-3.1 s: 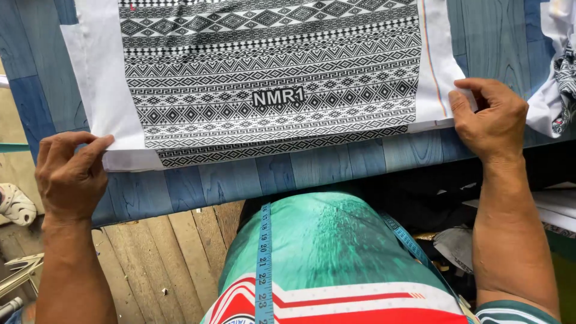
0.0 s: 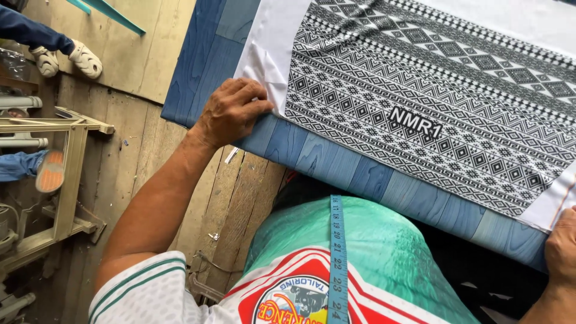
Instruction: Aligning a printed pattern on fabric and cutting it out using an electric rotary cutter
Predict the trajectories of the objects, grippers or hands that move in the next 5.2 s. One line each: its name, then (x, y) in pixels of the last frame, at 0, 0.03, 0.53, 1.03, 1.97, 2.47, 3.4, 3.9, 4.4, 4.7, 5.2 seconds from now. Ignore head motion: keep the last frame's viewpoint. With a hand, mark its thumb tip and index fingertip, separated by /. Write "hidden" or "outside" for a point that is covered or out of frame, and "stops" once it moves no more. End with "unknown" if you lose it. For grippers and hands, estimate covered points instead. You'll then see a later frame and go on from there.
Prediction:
white fabric panel with black NMR1 pattern: (430, 76) (431, 75) (426, 75) (430, 84) (427, 87) (430, 80) (432, 93) (423, 97) (422, 84) (426, 90) (429, 94)
left hand: (266, 102)/(268, 110) (266, 102)/(269, 109) (267, 89)/(269, 97) (252, 95)/(264, 97) (258, 96)/(269, 99) (265, 80)/(270, 70) outside (296, 83)/(309, 60) (296, 80)/(298, 55) (296, 32)/(297, 21) (317, 72)/(318, 53)

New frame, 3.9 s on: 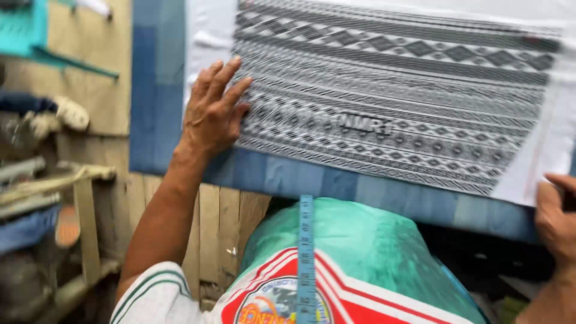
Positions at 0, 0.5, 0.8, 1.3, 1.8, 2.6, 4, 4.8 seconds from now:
white fabric panel with black NMR1 pattern: (378, 86) (373, 73) (377, 79) (378, 85) (377, 84) stops
left hand: (246, 104)/(250, 79) (241, 103)/(238, 78) (231, 56)/(228, 46) (261, 90)/(257, 72) (245, 67)/(243, 42) (247, 35)/(248, 2) (442, 199)/(451, 193) (538, 186)/(527, 181)
right hand: (547, 183)/(546, 177) (548, 174)/(548, 168) (543, 176)/(543, 173) (559, 179)/(562, 174) (570, 174)/outside outside (535, 217)/(562, 190) (545, 210)/(568, 185)

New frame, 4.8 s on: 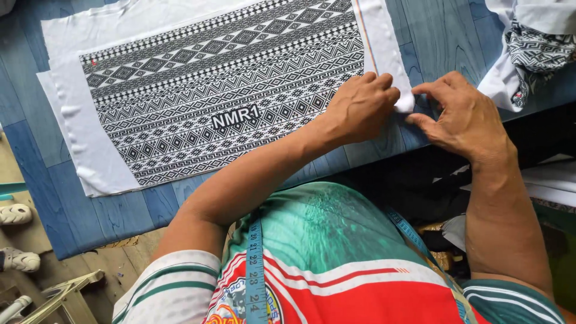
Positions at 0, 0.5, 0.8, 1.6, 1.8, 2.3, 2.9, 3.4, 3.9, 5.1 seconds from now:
white fabric panel with black NMR1 pattern: (227, 83) (234, 85) (240, 81) (229, 85) stops
left hand: (393, 104)/(387, 104) (379, 89)/(393, 87) (372, 92)/(398, 69) (382, 93)/(390, 72) (374, 95)/(390, 73) (377, 99)/(389, 71) stops
right hand: (411, 120)/(414, 92) (395, 105)/(400, 89) (396, 95)/(393, 78) (381, 95)/(386, 86) (388, 100)/(383, 90) (394, 107)/(397, 100) (382, 101)/(385, 104) (390, 111)/(391, 113) (389, 118)/(384, 108) (378, 100)/(379, 102)

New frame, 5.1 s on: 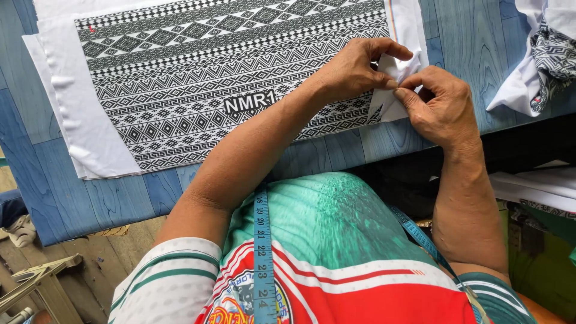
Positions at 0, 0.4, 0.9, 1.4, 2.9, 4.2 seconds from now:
left hand: (394, 87)/(411, 57) (396, 86)/(411, 55) (385, 83)/(413, 57) (393, 84)/(414, 60) (394, 82)/(411, 51) (410, 102)/(440, 96)
right hand: (399, 89)/(400, 92) (406, 89)/(408, 91) (405, 92)/(405, 92) (402, 90)/(402, 88) (409, 76)/(405, 74) (499, 89)/(481, 85)

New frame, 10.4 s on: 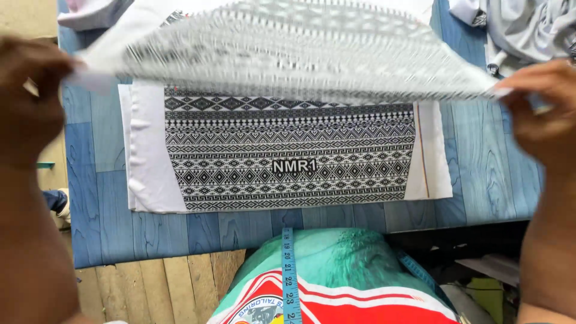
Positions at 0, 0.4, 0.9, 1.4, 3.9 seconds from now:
white fabric panel with black NMR1 pattern: (288, 45) (299, 95) (300, 101) (296, 117) (280, 125)
left hand: (62, 59)/(74, 59) (145, 137)/(152, 137) (127, 144)/(141, 143) (112, 184)/(136, 177) (164, 198)/(171, 191)
right hand: (502, 84)/(499, 86) (434, 142)/(428, 141) (444, 144)/(435, 140) (437, 157)/(428, 165) unknown

